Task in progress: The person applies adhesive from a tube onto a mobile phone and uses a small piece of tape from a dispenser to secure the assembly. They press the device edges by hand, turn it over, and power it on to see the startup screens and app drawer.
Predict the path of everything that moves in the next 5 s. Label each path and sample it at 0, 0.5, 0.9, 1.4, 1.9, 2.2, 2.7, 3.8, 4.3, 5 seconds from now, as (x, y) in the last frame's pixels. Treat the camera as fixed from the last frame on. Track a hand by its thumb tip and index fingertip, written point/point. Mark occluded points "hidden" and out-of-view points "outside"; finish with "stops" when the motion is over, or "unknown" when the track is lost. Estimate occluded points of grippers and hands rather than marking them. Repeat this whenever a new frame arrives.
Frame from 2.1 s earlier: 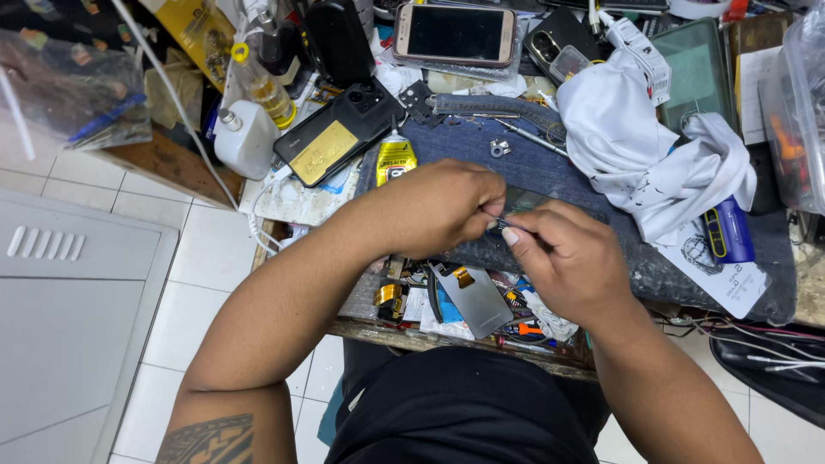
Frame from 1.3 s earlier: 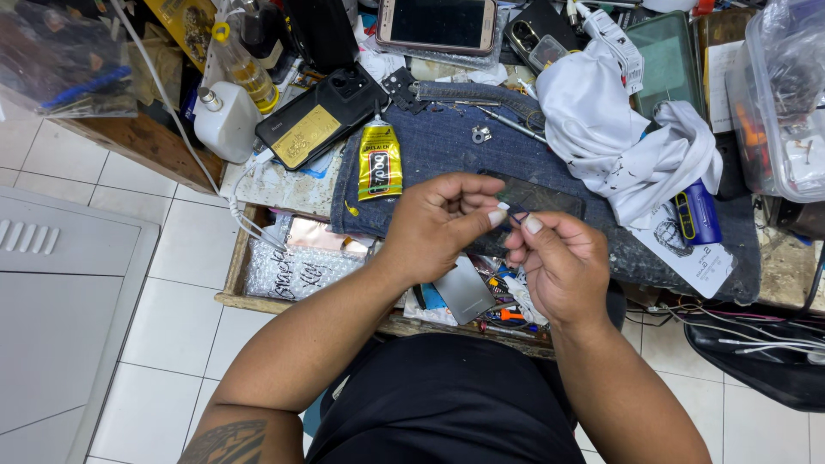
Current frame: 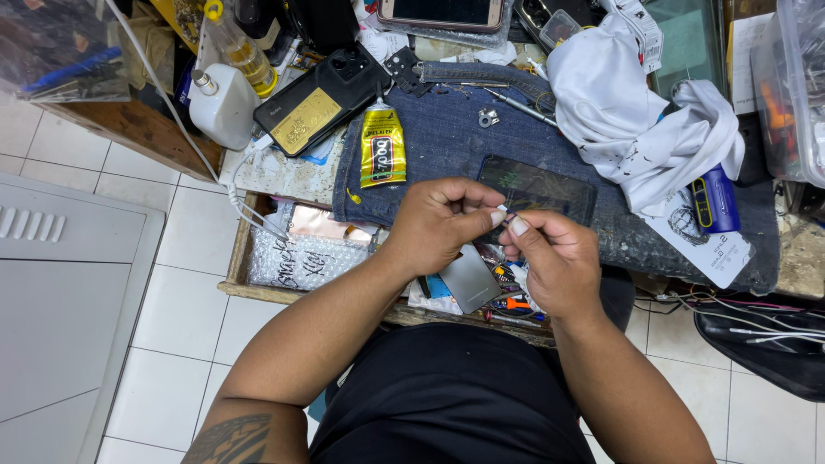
blue Oppo smartphone: (538, 189) (538, 189) (538, 189) (538, 189) (493, 191) (500, 207) (505, 226) (494, 235) (493, 246) (505, 192)
small SIM tray with card: (507, 215) (502, 229) (503, 227) (480, 245) (464, 253) (466, 242) (478, 228) (481, 223) hidden hidden
left hand: (495, 217)/(499, 202) (493, 239)/(506, 204) (497, 240)/(506, 219) (479, 244)/(483, 241) (461, 256)/(467, 251) (462, 245)/(469, 238) (471, 231)/(477, 223) (477, 226)/(481, 194) (478, 237)/(486, 214) (349, 137)/(345, 127)
right hand: (517, 224)/(506, 222) (509, 232)/(505, 228) (513, 228)/(509, 224) (483, 253)/(485, 250) (521, 251)/(525, 179) (521, 259)/(540, 171) (511, 272)/(557, 192) (495, 277)/(552, 202) (488, 297)/(527, 212) (544, 236)/(528, 156)

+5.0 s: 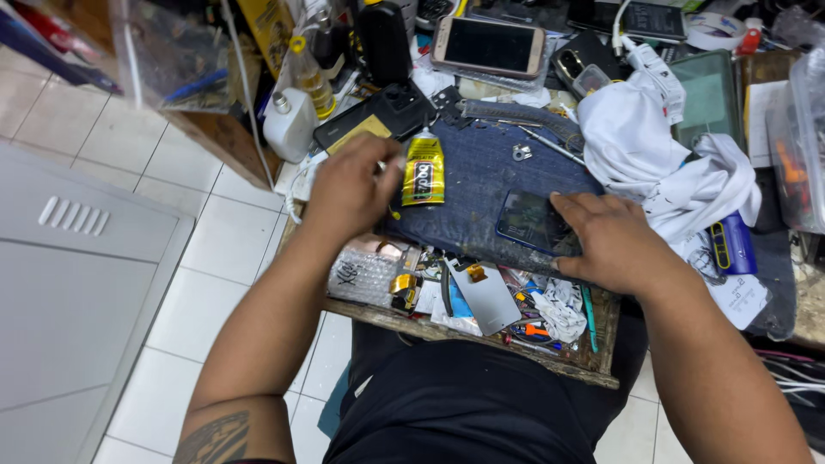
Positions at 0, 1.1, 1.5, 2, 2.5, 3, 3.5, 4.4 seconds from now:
blue Oppo smartphone: (538, 223) (565, 228) stops
white cloth: (651, 161) (574, 3) (550, 115) stops
blue tape dispenser: hidden (636, 158) (647, 164) (624, 124) (518, 149) (528, 158) (530, 148) (513, 155)
piece of clear tape: hidden hidden hidden hidden hidden hidden (553, 146) (597, 193)
left hand: (400, 162)/(397, 154) outside (539, 131)/(539, 128) (510, 161)/(520, 153) (490, 116)/(504, 93) (509, 171)/(520, 115) (508, 158)/(554, 132) (504, 224)/(528, 169)
right hand: (566, 270)/(555, 195) (658, 164)/(699, 107) (656, 195)/(680, 166) (632, 162)/(662, 126) (537, 176)/(545, 140) (549, 154)/(544, 147) (559, 147)/(557, 153) (593, 204)/(597, 185)

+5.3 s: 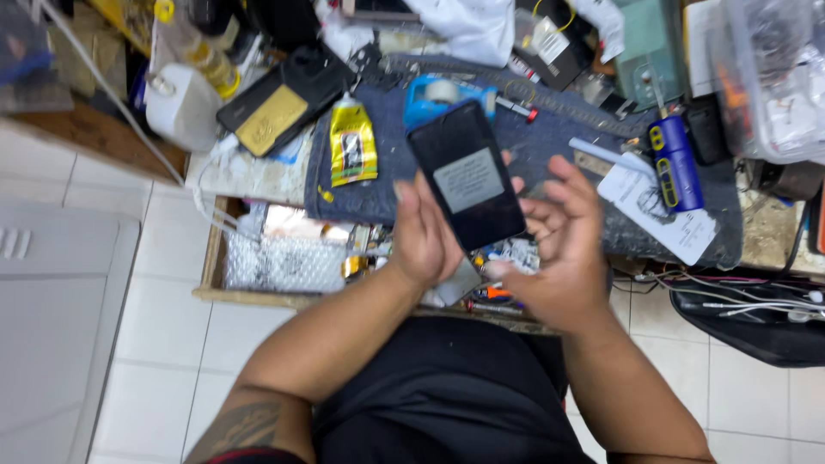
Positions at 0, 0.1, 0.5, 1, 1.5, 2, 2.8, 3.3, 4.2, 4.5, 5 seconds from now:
blue Oppo smartphone: (467, 178) (467, 168) (473, 182) (475, 186) (474, 186) (479, 208) stops
left hand: (397, 181)/(477, 136) (390, 170)/(478, 136) (408, 183)/(490, 156) (418, 187)/(492, 160) (425, 186)/(488, 161) (453, 200)/(480, 171) (442, 194)/(474, 165) (443, 198)/(478, 170) (440, 195)/(478, 172) (438, 194)/(475, 170) (435, 190)/(477, 170)
right hand: (490, 257)/(552, 183) (520, 250)/(568, 186) (512, 245)/(564, 197) (510, 248)/(558, 199) (489, 253)/(539, 204) (544, 230)/(555, 208) (520, 251)/(551, 205) stops

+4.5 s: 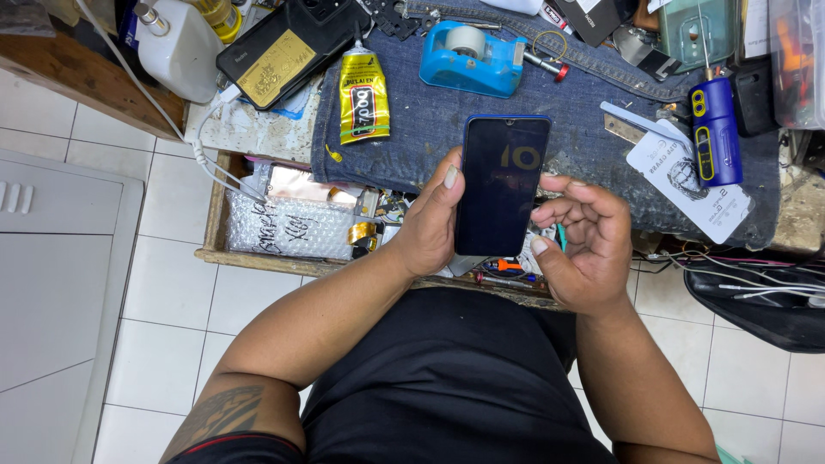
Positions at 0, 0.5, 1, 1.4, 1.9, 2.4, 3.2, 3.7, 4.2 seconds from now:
blue Oppo smartphone: (500, 187) (497, 185) (498, 190) (500, 192) (496, 204) (482, 227) (475, 240) stops
piece of clear tape: hidden hidden hidden hidden hidden (567, 228) (510, 229) (510, 254) (507, 251)
left hand: (457, 171)/(497, 146) (453, 166)/(498, 146) (460, 171)/(496, 148) (459, 173)/(497, 149) (460, 172)/(497, 158) (472, 192)/(506, 180) (478, 228)/(497, 212) (484, 251)/(485, 236) (494, 252)/(475, 226)
right hand: (536, 237)/(575, 189) (535, 237)/(572, 189) (532, 239)/(565, 191) (547, 235)/(582, 189) (563, 217)/(564, 205) (569, 236)/(583, 197) (517, 243)/(525, 224) (517, 260)/(533, 248) (513, 255)/(524, 245)

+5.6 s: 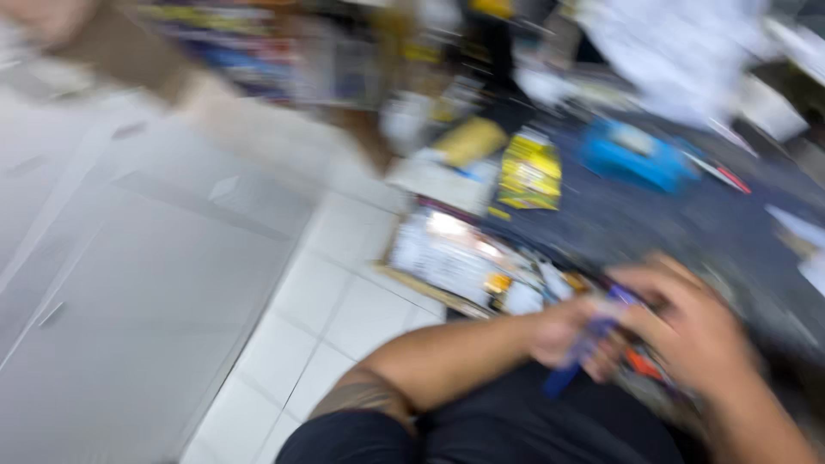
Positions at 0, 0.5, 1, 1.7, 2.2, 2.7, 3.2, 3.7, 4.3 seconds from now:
blue Oppo smartphone: (589, 339) hidden hidden (648, 274) (667, 256) (680, 258) (677, 249) (678, 247) (631, 261)

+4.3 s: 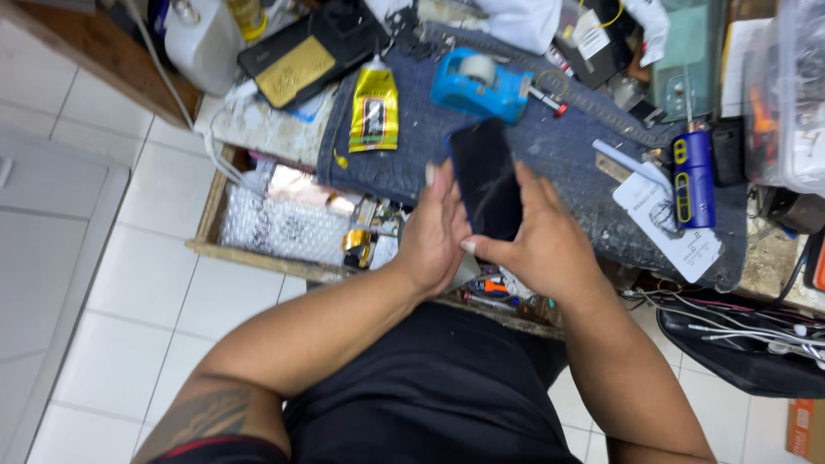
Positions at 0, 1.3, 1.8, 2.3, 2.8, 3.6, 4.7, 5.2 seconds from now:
blue Oppo smartphone: (486, 180) (507, 172) (507, 172) (507, 172) (507, 172) (462, 211) (465, 230) (464, 238)
blue tape dispenser: (481, 85) (508, 98) (506, 90) (506, 89) (485, 94) stops
piece of clear tape: hidden (520, 83) (534, 84) (532, 88) (576, 139) hidden (489, 259) (486, 268)
left hand: (428, 165)/(474, 149) (482, 113)/(500, 38) (474, 93)/(530, 64) (478, 95)/(531, 82) (476, 118)/(497, 80) (467, 230)/(471, 200) (472, 260)/(471, 206) (469, 263)/(478, 213)
right hand: (477, 245)/(528, 161) (530, 90)/(528, 79) (544, 85)/(538, 85) (535, 94)/(534, 100) (569, 147)/(574, 128) (516, 276)/(542, 240) (496, 264)/(503, 256) (498, 271)/(497, 255)

